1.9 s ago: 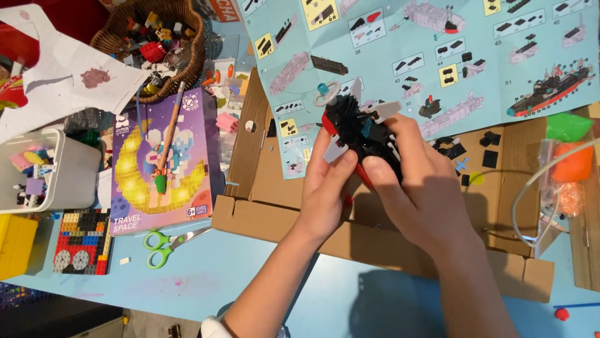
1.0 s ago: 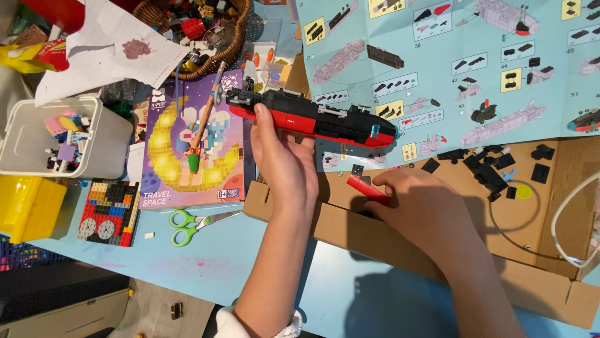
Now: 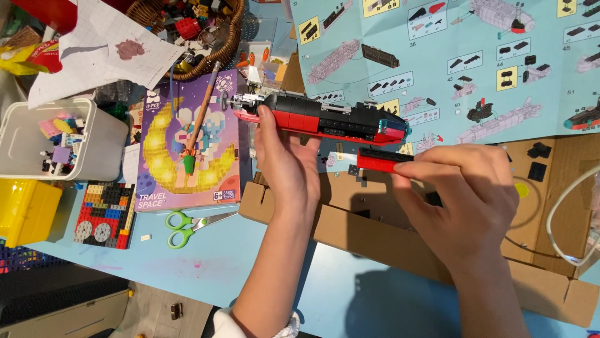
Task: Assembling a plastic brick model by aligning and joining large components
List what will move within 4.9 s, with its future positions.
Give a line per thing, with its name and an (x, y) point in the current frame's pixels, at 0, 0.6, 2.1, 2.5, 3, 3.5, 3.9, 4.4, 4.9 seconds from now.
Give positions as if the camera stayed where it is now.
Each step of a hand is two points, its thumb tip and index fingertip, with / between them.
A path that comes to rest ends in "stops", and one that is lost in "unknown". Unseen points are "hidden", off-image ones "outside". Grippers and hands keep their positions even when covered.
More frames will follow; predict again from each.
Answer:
red and black brick submarine model: (319, 118) (328, 123) (357, 135) (364, 128) (362, 119) (368, 134) (370, 131) (366, 128) (369, 126)
left hand: (261, 112)/(274, 110) (271, 113)/(283, 107) (309, 121)/(312, 100) (374, 140)/(330, 92) (374, 140)/(351, 102) (385, 157)/(370, 110) (389, 155)/(371, 106) (377, 142)/(367, 107) (377, 141)/(366, 108)
right hand: (402, 161)/(401, 172) (391, 167)/(395, 169) (396, 161)/(403, 140) (405, 161)/(412, 142) (407, 160)/(417, 138) (389, 173)/(396, 148) (395, 169)/(398, 148) (397, 168)/(394, 137) (397, 160)/(395, 143)

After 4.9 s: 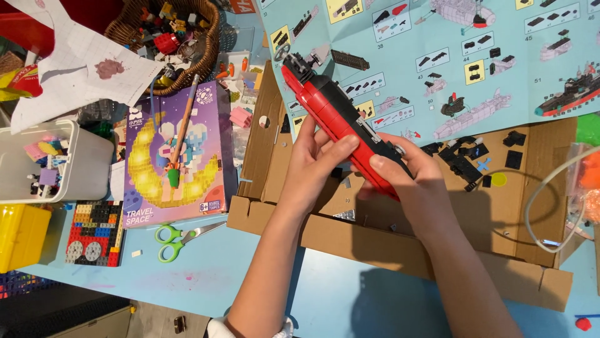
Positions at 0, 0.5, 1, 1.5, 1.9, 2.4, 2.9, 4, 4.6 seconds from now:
red and black brick submarine model: (345, 127) (342, 128) (347, 133) (345, 142) (344, 140) (333, 143) (362, 153) (327, 158) (298, 171)
left hand: (352, 141)/(341, 109) (354, 148)/(345, 111) (332, 130)/(340, 112) (333, 134)/(341, 119) (342, 137)/(342, 124) (341, 145)/(337, 124) (379, 176)/(361, 139) (285, 161)/(326, 125) (225, 142)/(268, 141)
right hand: (374, 158)/(372, 142) (372, 171)/(369, 139) (381, 168)/(375, 138) (371, 171)/(370, 152) (372, 172)/(373, 144) (363, 195)/(358, 155) (381, 183)/(377, 133) (339, 209)/(354, 152) (328, 197)/(337, 161)

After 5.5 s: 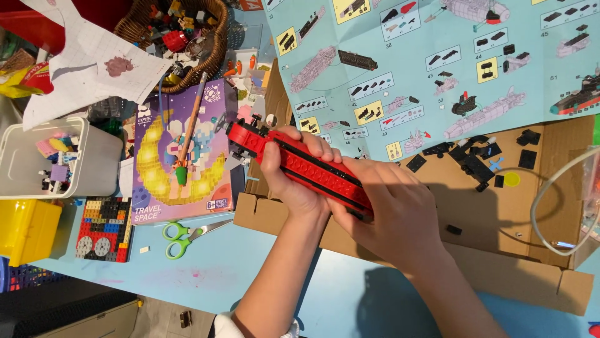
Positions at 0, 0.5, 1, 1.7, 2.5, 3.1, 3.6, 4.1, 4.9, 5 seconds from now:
red and black brick submarine model: (307, 169) (306, 170) (305, 161) (299, 164) (304, 152) (330, 146) (341, 147) (339, 138) (342, 124) (343, 120)
left hand: (275, 144)/(298, 140) (279, 146)/(300, 144) (264, 138)/(306, 131) (261, 138)/(296, 139) (287, 137)/(294, 115) (324, 133)/(321, 120) (358, 153)/(340, 125) (363, 161)/(357, 123) (370, 159)/(356, 108) (367, 154)/(362, 116)
right hand: (333, 195)/(343, 162) (330, 200)/(344, 173) (325, 194)/(342, 155) (319, 198)/(334, 159) (376, 169)/(351, 150) (383, 168)/(390, 130) (397, 161)/(403, 134) (372, 178)/(373, 147) (370, 172)/(377, 152) (364, 171)/(373, 153)

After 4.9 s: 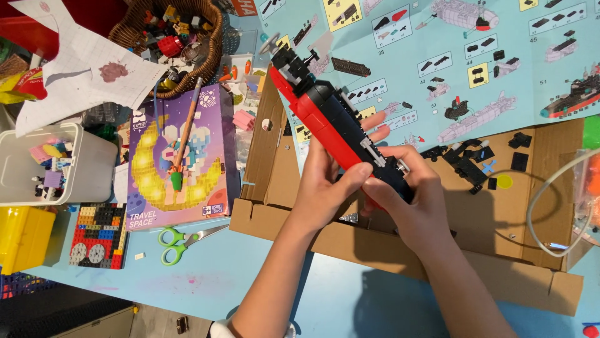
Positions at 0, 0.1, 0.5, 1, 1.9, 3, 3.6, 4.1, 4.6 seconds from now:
red and black brick submarine model: (339, 130) (340, 126) (344, 134) (325, 152) (300, 175) (319, 166) (323, 164) (325, 162) (329, 162)
left hand: (368, 165)/(353, 114) (364, 160)/(360, 122) (380, 174)/(371, 129) (271, 141)/(325, 106) (244, 152)/(298, 150) (294, 145)/(321, 131) (299, 151)/(327, 128) (286, 154)/(323, 110) (274, 153)/(323, 105)
right hand: (368, 178)/(374, 158) (362, 177)/(370, 158) (353, 190)/(353, 181) (337, 195)/(358, 173) (324, 210)/(346, 175) (329, 215)/(351, 179) (333, 210)/(354, 173) (339, 198)/(367, 161) (343, 194)/(375, 160)

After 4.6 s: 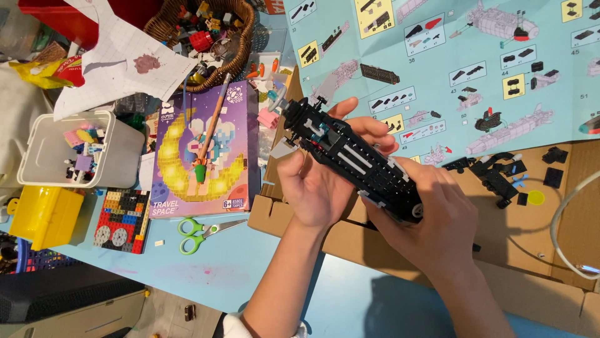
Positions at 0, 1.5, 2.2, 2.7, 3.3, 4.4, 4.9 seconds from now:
red and black brick submarine model: (354, 162) (352, 165) (371, 158) (367, 144) (365, 141) (365, 143) (369, 147)
long black and red brick hull panel: hidden hidden hidden (381, 135) (386, 134) (389, 136) (398, 139)
left hand: (303, 149)/(355, 105) (327, 148)/(353, 121) (347, 154)/(358, 106) (377, 154)/(332, 104) (391, 162)/(336, 109) stops
right hand: (367, 195)/(403, 163) (357, 217)/(362, 184) (388, 203)/(370, 180) (405, 179)/(405, 152) (408, 179)/(407, 150) (409, 181)/(405, 153) (423, 172)/(404, 151)

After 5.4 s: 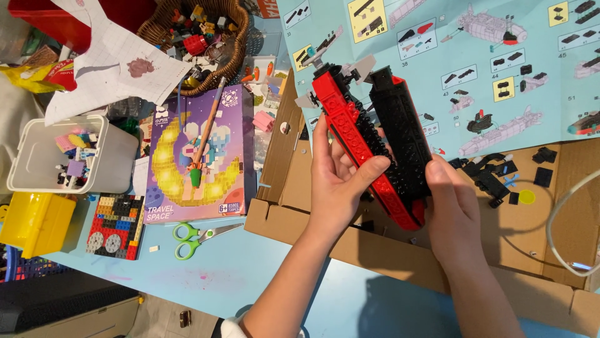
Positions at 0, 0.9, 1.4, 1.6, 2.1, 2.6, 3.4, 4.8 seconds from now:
red and black brick submarine model: (364, 150) (360, 148) (351, 149) (351, 149) (349, 148) (349, 149) (345, 150) (342, 152)
long black and red brick hull panel: (401, 130) (408, 132) (406, 133) (406, 133) (404, 133) (401, 136) (450, 129) (418, 180)
left hand: (383, 161)/(335, 109) (355, 141)/(369, 128) (338, 134)/(380, 126) (337, 134)/(380, 126) (331, 133)/(381, 126) (329, 132)/(378, 129) (356, 176)/(373, 130) (362, 177)/(360, 140)
right hand: (435, 166)/(411, 158) (429, 164)/(390, 166) (427, 167)/(394, 189) (427, 165)/(393, 186) (426, 165)/(392, 187) (423, 167)/(389, 189) (422, 168)/(408, 147) (411, 223)/(386, 186)

